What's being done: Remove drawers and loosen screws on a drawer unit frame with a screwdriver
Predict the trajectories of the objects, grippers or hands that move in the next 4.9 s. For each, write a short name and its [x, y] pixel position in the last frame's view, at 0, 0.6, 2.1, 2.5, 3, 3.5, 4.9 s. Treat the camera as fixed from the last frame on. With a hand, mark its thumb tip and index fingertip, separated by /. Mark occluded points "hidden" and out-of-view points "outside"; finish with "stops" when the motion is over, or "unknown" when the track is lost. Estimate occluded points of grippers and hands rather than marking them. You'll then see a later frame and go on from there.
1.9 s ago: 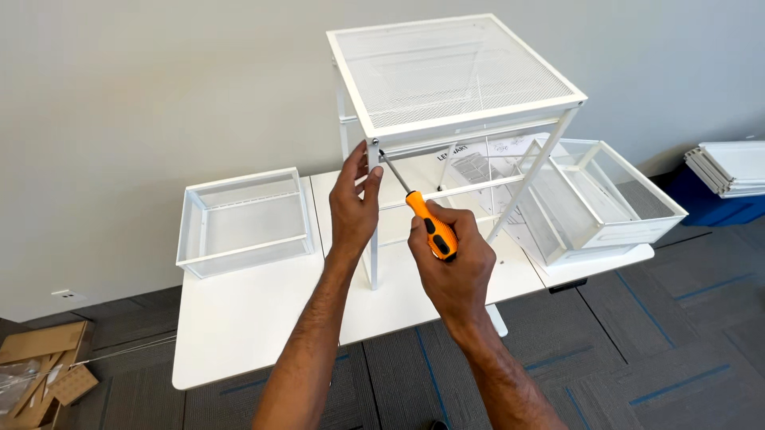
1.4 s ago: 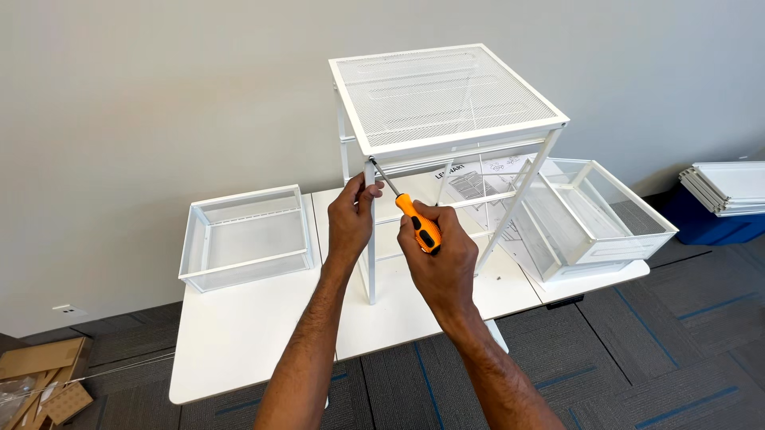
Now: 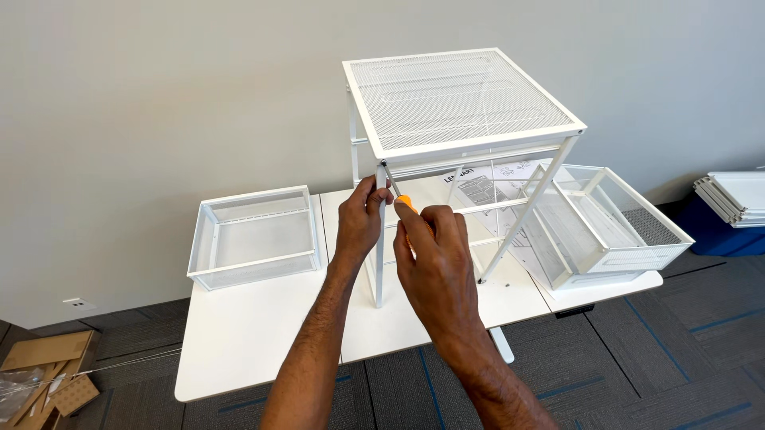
orange-handled screwdriver: [404, 202] [407, 215] [413, 216] [411, 214] [410, 210] stops
right hand: [409, 226]/[398, 206] [405, 231]/[415, 202] [408, 228]/[415, 205] [413, 229]/[415, 203] [405, 225]/[399, 211] [411, 225]/[406, 208] [414, 219]/[407, 206]

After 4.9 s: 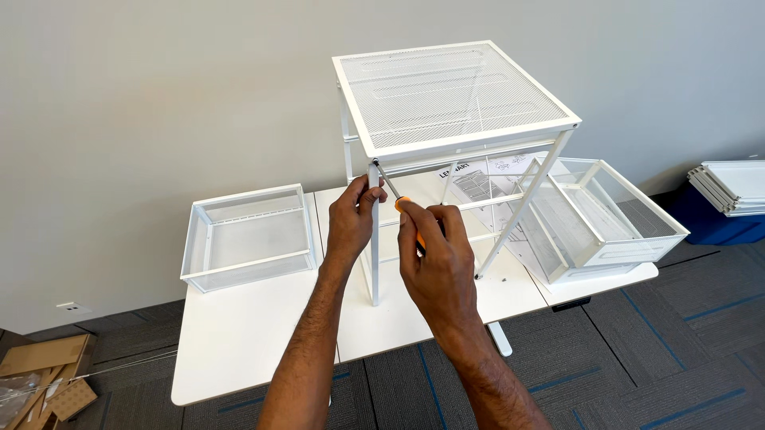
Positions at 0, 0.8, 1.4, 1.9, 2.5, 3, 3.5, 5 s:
orange-handled screwdriver: [403, 205] [404, 213] [417, 220] [457, 252] [510, 292] [525, 302] [529, 305] [536, 304]
small dark screw: [375, 162] [376, 163] [381, 172] [424, 224] [482, 276] [501, 284] stops
left hand: [375, 185]/[380, 181] [376, 186]/[380, 182] [374, 186]/[379, 180] [378, 212]/[374, 194] [416, 320]/[416, 315] [511, 318]/[500, 301] [508, 312]/[497, 291] [486, 322]/[483, 309]
right hand: [407, 218]/[399, 205] [394, 224]/[404, 199] [416, 236]/[424, 209] [456, 262]/[463, 247] [513, 297]/[514, 292] [530, 305]/[528, 302] [534, 310]/[530, 307] [543, 307]/[537, 307]

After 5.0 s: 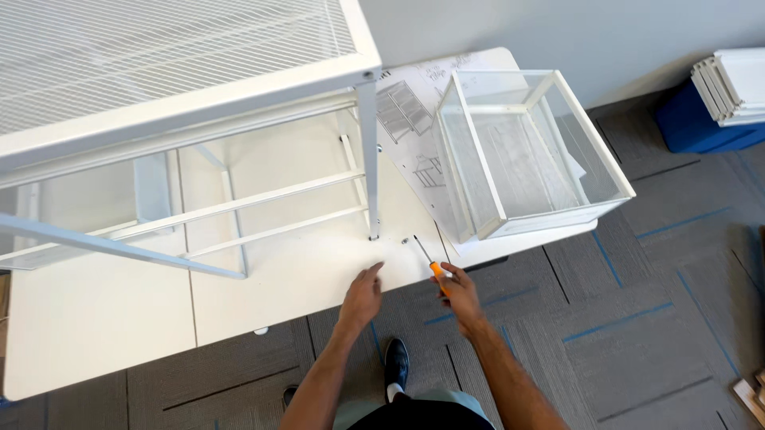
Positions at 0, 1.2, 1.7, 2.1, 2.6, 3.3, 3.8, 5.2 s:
orange-handled screwdriver: [435, 269] [416, 182] [339, 249] [415, 136] [381, 64] [374, 147] [342, 211] [318, 258]
white drawer unit frame with mesh top: [215, 131] [235, 127] [183, 132] [188, 139] [196, 127] [175, 124] [144, 151] [122, 142]
left hand: [379, 286]/[383, 267] [125, 225]/[100, 197] [55, 192]/[21, 160] [225, 270]/[206, 256] [304, 260]/[293, 234] [143, 259]/[116, 233] [103, 262]/[80, 226] [276, 200]/[292, 200]
right hand: [440, 275]/[439, 269] [384, 180]/[394, 161] [303, 248]/[316, 229] [387, 135]/[386, 117] [360, 79]/[358, 42] [342, 155]/[351, 132] [307, 213]/[323, 187] [305, 279]/[327, 246]

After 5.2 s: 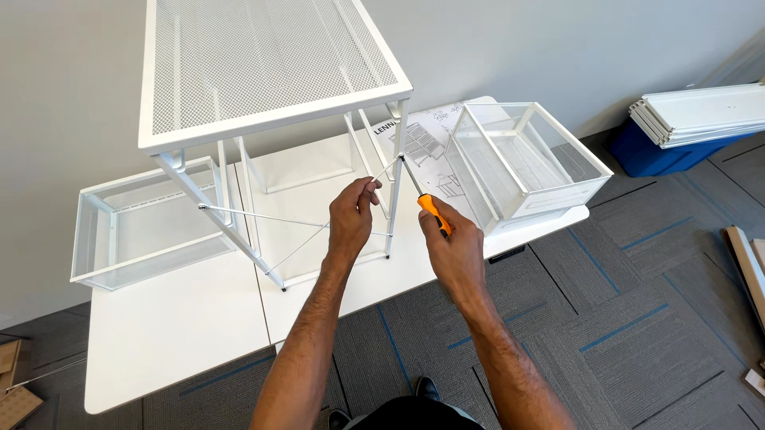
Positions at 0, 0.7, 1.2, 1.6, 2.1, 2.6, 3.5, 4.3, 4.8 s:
right hand: [423, 213]/[428, 198] [430, 209]/[440, 193] [419, 212]/[428, 206] [438, 206]/[437, 187] [435, 205]/[422, 203] [429, 206]/[434, 185] [433, 220]/[423, 190] [428, 208]/[433, 186] [435, 202]/[446, 181]

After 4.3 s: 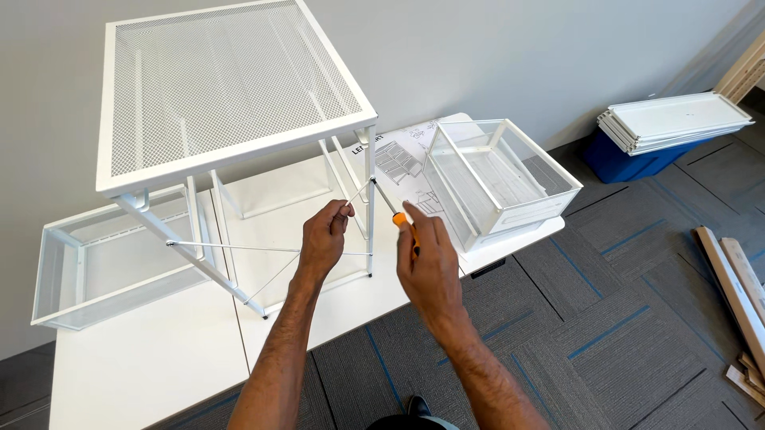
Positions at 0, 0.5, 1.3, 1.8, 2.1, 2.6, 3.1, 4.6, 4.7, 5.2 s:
right hand: [400, 229]/[404, 207] [406, 223]/[416, 202] [403, 232]/[398, 208] [402, 224]/[403, 228] [401, 226]/[408, 214] [404, 234]/[395, 214] [399, 228]/[400, 212] [394, 237]/[395, 214] [402, 232]/[399, 213] [405, 229]/[406, 218]

